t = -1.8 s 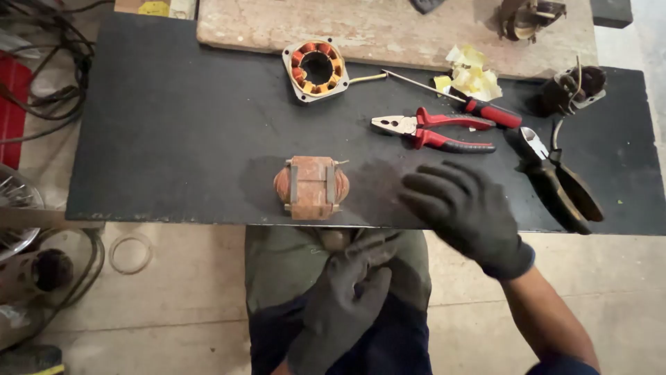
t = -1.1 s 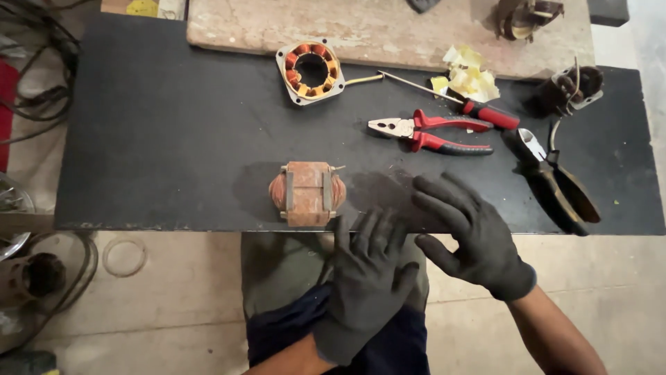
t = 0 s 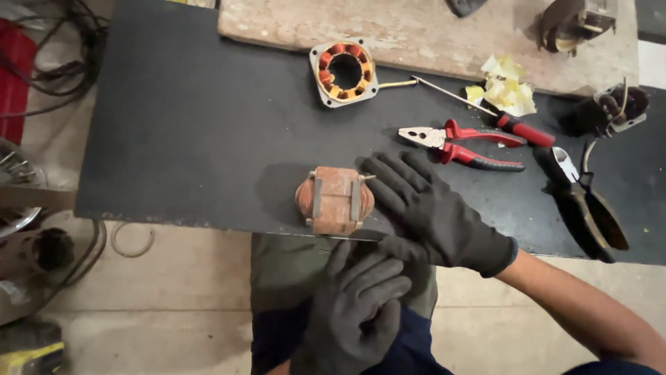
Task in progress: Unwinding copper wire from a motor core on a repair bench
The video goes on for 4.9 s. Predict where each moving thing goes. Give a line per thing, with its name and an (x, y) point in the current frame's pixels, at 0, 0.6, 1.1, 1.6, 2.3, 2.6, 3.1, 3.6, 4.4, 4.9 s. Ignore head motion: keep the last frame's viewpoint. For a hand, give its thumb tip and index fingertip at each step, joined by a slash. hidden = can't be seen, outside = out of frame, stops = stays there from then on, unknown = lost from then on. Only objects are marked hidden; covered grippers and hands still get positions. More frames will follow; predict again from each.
rusty motor core with copper windings: (334, 199) (334, 199) (334, 199) (334, 199) (330, 209) (324, 207) (327, 213) (328, 212) (322, 216) (331, 209)
thin loose copper wire: hidden (404, 194) (393, 173) (388, 173) (417, 192) (421, 204) (448, 228) stops
left hand: (395, 304)/(404, 283) (315, 264)/(299, 231) (290, 261)/(289, 234) (270, 240)/(270, 212) (355, 239)/(322, 178) (339, 250)/(296, 168) (322, 262)/(286, 183) (331, 246)/(308, 186) (305, 239)/(288, 181) (283, 212)/(295, 187)
right hand: (378, 244)/(366, 175) (380, 249)/(380, 213) (385, 226)/(380, 203) (384, 210)/(379, 198) (474, 192)/(467, 181) (485, 216)/(471, 180) (387, 236)/(384, 197) (387, 234)/(375, 219) (358, 251)/(345, 238) (353, 236)/(360, 241)

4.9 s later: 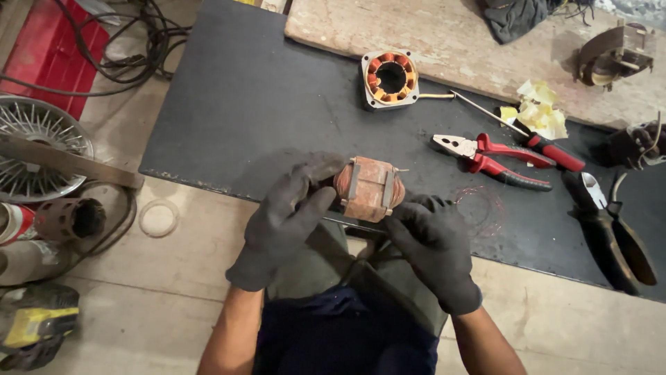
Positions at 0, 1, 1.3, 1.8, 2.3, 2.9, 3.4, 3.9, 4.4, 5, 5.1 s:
left hand: (326, 186)/(342, 162) (331, 212)/(347, 152) (327, 210)/(343, 156) (340, 182)/(344, 165) (322, 183)/(331, 161) (315, 188)/(327, 155) (331, 177)/(333, 174) (332, 195)/(338, 193) (313, 168)/(323, 161) (325, 186)/(328, 176) (320, 188)/(326, 177)
right hand: (386, 219)/(391, 224) (381, 205)/(384, 175) (396, 190)/(391, 171) (416, 198)/(413, 175) (411, 211)/(415, 171) (392, 206)/(405, 170) (393, 209)/(408, 170) (403, 197)/(409, 169) (392, 198)/(399, 170) (419, 194)/(420, 171) (423, 193)/(422, 170)

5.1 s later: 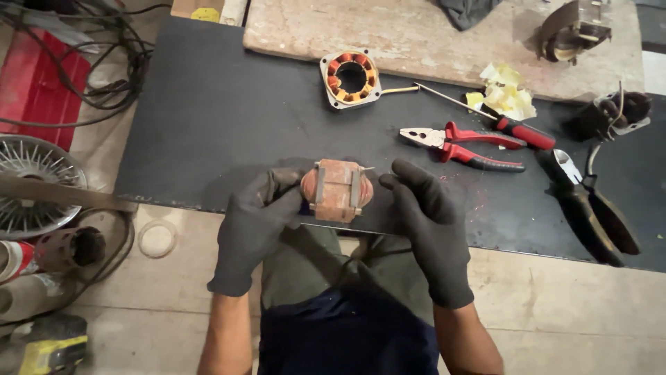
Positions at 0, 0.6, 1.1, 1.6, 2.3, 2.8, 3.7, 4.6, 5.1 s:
left hand: (298, 192)/(303, 180) (301, 200)/(314, 193) (301, 187)/(309, 170) (301, 189)/(304, 178) (294, 183)/(307, 185) (312, 197)/(309, 177) (296, 206)/(306, 190) (295, 198)/(309, 202) (284, 189)/(294, 189)
right hand: (398, 187)/(397, 164) (383, 194)/(385, 175) (372, 199)/(366, 187) (382, 191)/(384, 175) (379, 195)/(382, 181) (371, 190)/(369, 176) (368, 218)/(386, 174) (446, 207)/(456, 179) (376, 235)/(378, 194)

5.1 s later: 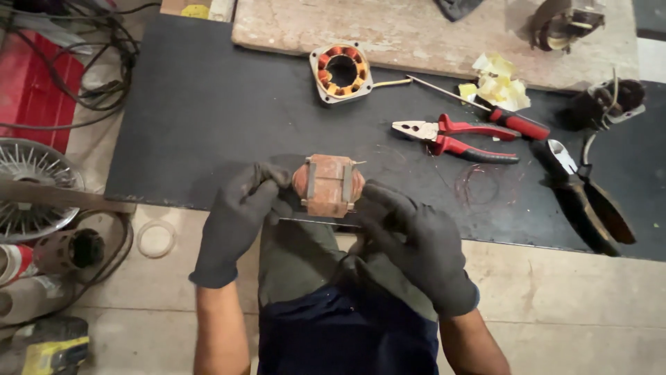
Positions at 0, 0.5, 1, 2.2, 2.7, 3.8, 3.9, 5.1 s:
left hand: (275, 185)/(285, 184) (272, 179)/(287, 180) (302, 202)/(302, 211) (287, 183)/(291, 213) (287, 185)/(285, 219) (289, 188)/(286, 215) (290, 188)/(286, 215) (301, 176)/(307, 169)
right hand: (369, 228)/(370, 187) (368, 215)/(366, 195) (361, 209)/(373, 208) (439, 208)/(454, 195) (364, 190)/(382, 134) (378, 209)/(367, 199) (378, 211)/(364, 205) (373, 205)/(372, 176)

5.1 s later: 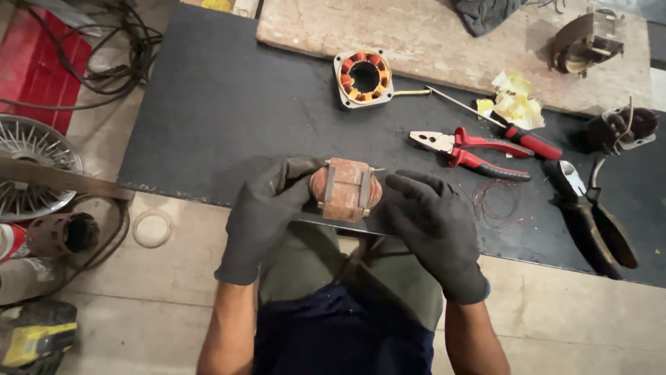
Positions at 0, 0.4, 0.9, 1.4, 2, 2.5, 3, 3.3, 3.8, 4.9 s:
left hand: (320, 177)/(325, 170) (319, 177)/(311, 157) (326, 195)/(331, 186) (310, 184)/(321, 180) (307, 177)/(312, 183) (306, 173)/(314, 171) (311, 187)/(319, 183) (307, 163)/(318, 160) (311, 181)/(324, 173) (308, 168)/(318, 155)
right hand: (389, 211)/(391, 183) (407, 201)/(403, 181) (446, 219)/(441, 197) (383, 227)/(382, 198) (371, 213)/(371, 218) (390, 201)/(394, 202) (386, 214)/(380, 202) (371, 216)/(377, 216) (388, 212)/(405, 198) (375, 218)/(378, 190)

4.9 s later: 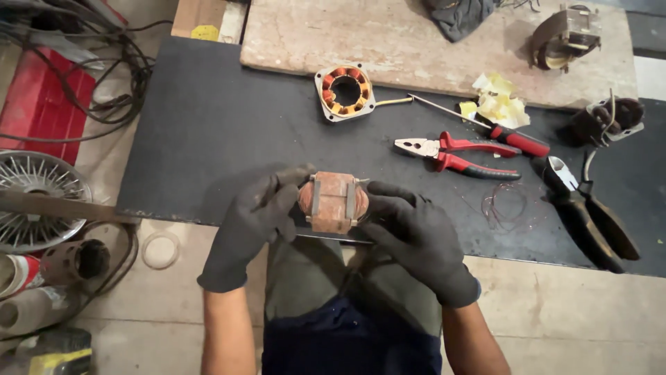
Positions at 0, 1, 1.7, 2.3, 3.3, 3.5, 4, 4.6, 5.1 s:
left hand: (292, 186)/(304, 172) (293, 184)/(297, 171) (297, 197)/(306, 197) (299, 186)/(303, 181) (297, 186)/(306, 188) (299, 194)/(306, 182) (308, 197)/(316, 192) (308, 194)/(305, 209) (306, 197)/(315, 198)
right hand: (362, 229)/(363, 201) (350, 225)/(366, 214) (368, 240)/(362, 221) (364, 224)/(361, 210) (361, 225)/(360, 220) (367, 227)/(362, 219) (405, 215)/(402, 194) (364, 241)/(366, 193) (401, 211)/(391, 201)

